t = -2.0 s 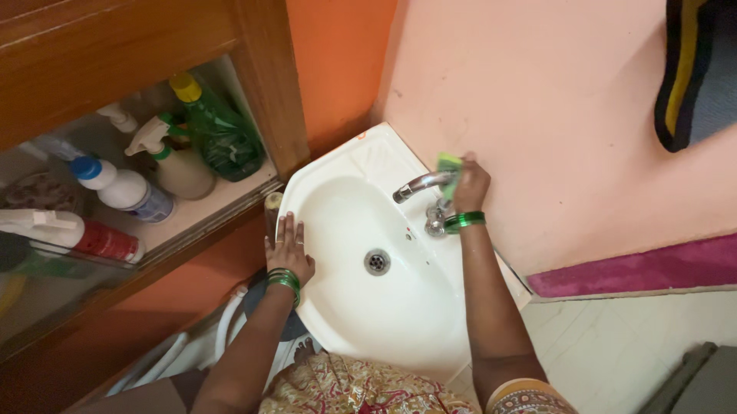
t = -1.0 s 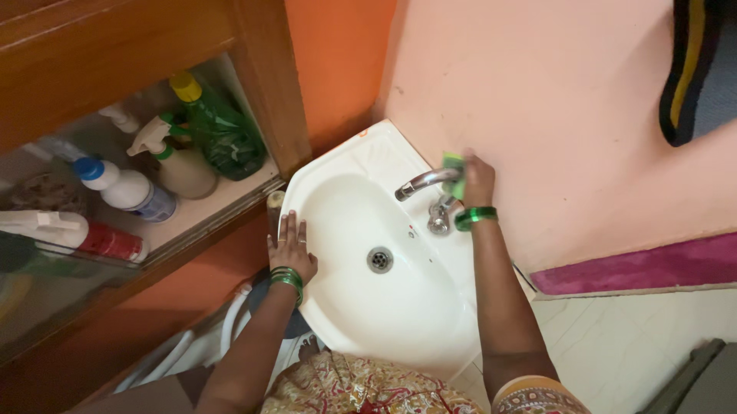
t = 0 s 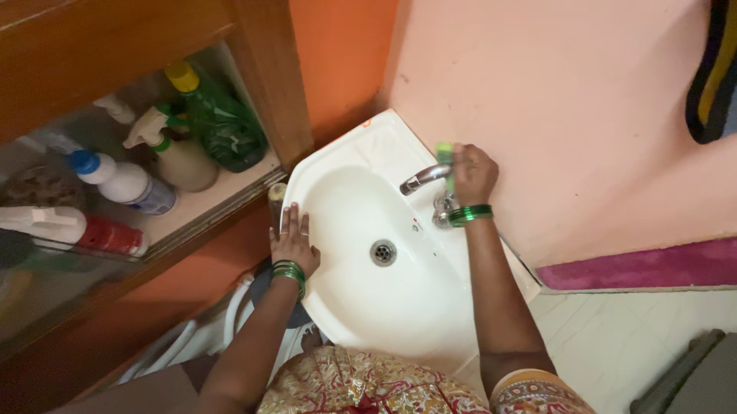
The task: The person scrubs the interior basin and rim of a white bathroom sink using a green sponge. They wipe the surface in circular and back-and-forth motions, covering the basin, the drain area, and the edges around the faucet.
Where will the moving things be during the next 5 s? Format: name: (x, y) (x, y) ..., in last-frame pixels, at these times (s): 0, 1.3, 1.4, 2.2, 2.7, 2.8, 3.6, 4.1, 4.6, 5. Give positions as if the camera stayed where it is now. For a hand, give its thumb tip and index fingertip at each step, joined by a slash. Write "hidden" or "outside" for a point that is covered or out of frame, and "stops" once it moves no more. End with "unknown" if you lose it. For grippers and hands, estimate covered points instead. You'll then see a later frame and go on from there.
green sponge: (446, 160) (455, 186) (460, 177) (434, 158) (463, 181) (445, 172) (454, 185) (417, 163) (456, 170) (412, 172)
right hand: (454, 145)/(456, 159) (479, 160)/(462, 165) (482, 158)/(464, 164) (432, 160)/(441, 168) (479, 168)/(465, 167) (455, 164)/(452, 163) (474, 158)/(453, 162) (418, 160)/(428, 164) (470, 156)/(452, 157) (408, 170)/(417, 170)

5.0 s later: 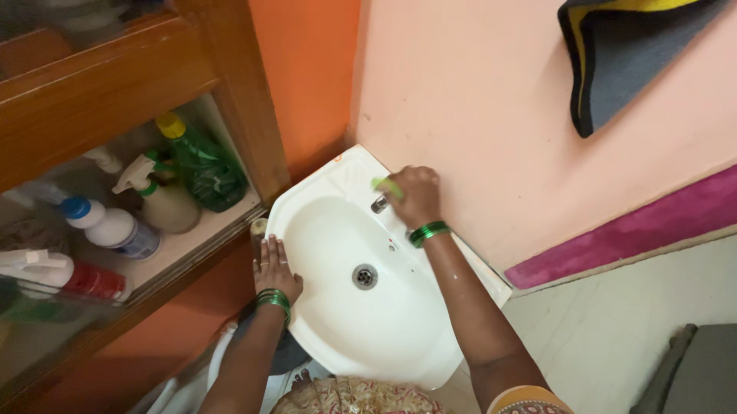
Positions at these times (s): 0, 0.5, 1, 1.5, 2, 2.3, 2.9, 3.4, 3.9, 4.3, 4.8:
green sponge: (388, 189) (440, 215) (427, 242) (428, 242) (438, 252) (447, 272) (402, 314) (388, 311) (382, 336) (349, 344) (365, 326)
left hand: (295, 275)/(276, 238) (296, 272)/(276, 235) (296, 270)/(277, 233) (294, 270)/(277, 233) (294, 271)/(279, 236) (297, 274)/(278, 241) (304, 289)/(281, 260) (306, 290)/(293, 269) (307, 294)/(296, 275) (307, 295)/(296, 277) (308, 287)/(295, 266)
right hand: (384, 186)/(393, 187) (433, 220)/(444, 209) (405, 254)/(423, 225) (407, 265)/(426, 229) (419, 283)/(443, 240) (428, 305)/(449, 257) (393, 336)/(396, 313) (384, 330)/(380, 308) (378, 348)/(381, 324) (335, 376)/(349, 335) (359, 342)/(369, 320)

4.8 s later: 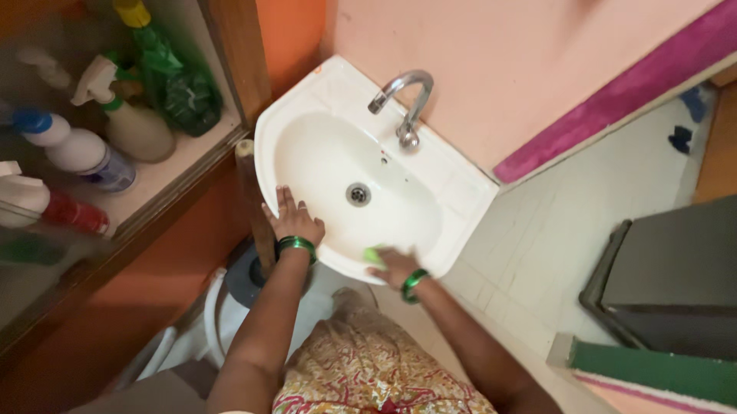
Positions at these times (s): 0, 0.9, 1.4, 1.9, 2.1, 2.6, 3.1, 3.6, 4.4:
green sponge: (374, 256) (385, 217) (368, 212) (360, 219) (335, 236) (315, 212) (306, 205) (294, 190) (340, 108)
left hand: (316, 221)/(298, 202) (305, 215)/(280, 180) (301, 215)/(268, 181) stops
right hand: (371, 270)/(376, 251) (377, 238)/(381, 215) (362, 239)/(363, 212) (348, 244)/(355, 215) (335, 254)/(332, 223) (322, 231)/(312, 207) (319, 221)/(303, 199) (307, 209)/(290, 187) (331, 146)/(337, 104)

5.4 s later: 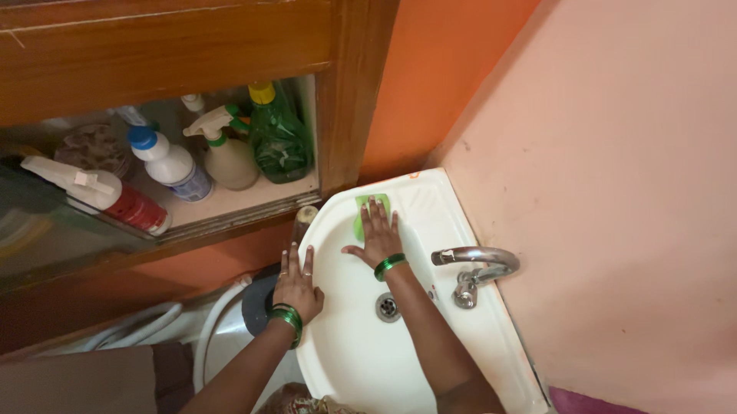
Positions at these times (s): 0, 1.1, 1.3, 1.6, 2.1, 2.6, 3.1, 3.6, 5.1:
green sponge: (371, 214) (399, 192) (347, 202) (404, 181) (404, 185) (442, 236) (400, 200) (309, 299) outside
left hand: (316, 289)/(307, 245) (315, 290)/(306, 247) (316, 289)/(307, 247) (315, 289)/(307, 245) (316, 288)/(307, 245) (316, 287)/(307, 243) (330, 283)/(307, 243) (284, 277)/(262, 253) (324, 305)/(310, 260)
right hand: (345, 250)/(370, 205) (365, 208)/(400, 183) (336, 224)/(347, 197) (387, 199)/(394, 177) (385, 200)/(400, 177) (413, 241)/(446, 230) (368, 221)/(401, 191) (325, 319)/(301, 295) outside

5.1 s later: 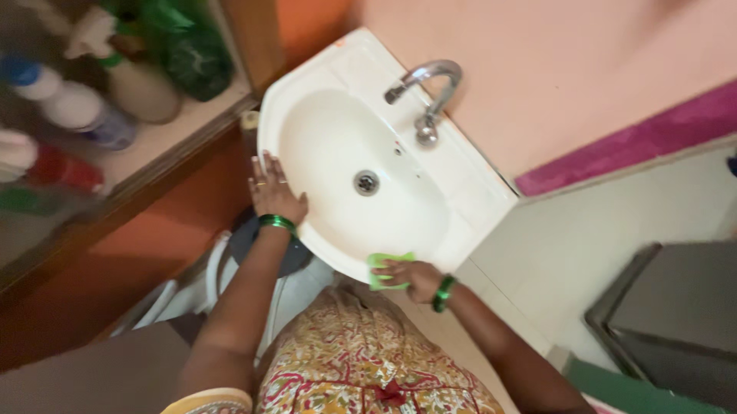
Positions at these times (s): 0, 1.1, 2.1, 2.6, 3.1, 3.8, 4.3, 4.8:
green sponge: (389, 270) (358, 246) (358, 216) (375, 197) (363, 184) (304, 183) (301, 178) (323, 185)
right hand: (415, 284)/(379, 284) (366, 248)/(357, 239) (355, 237)/(355, 218) (354, 228)/(361, 199) (342, 214)/(347, 185) (312, 209)/(300, 177) (311, 208)/(298, 175) (326, 206)/(318, 170)

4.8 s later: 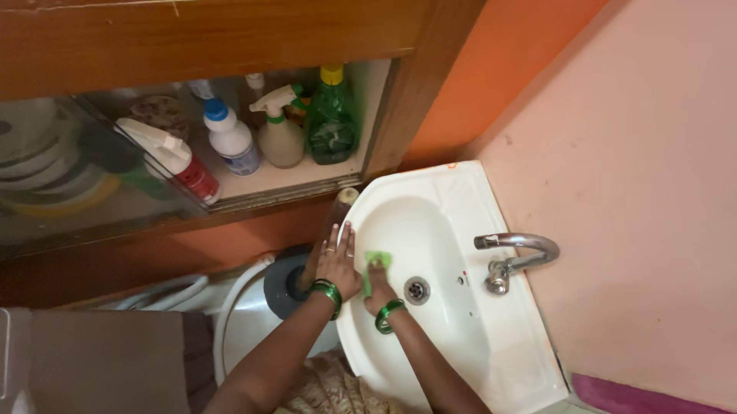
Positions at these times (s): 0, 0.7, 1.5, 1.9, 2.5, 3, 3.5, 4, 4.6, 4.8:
green sponge: (375, 269) (442, 275) (487, 302) (510, 317) (513, 322) (530, 348) (509, 345) (492, 340) (406, 357) (447, 335)
right hand: (369, 290)/(378, 254) (442, 305)/(441, 279) (449, 322)/(486, 298) (470, 330)/(509, 317) (507, 354)/(510, 327) (536, 370)/(545, 356) (516, 368)/(523, 356) (504, 361)/(505, 348) (418, 375)/(418, 365) (438, 355)/(441, 344)

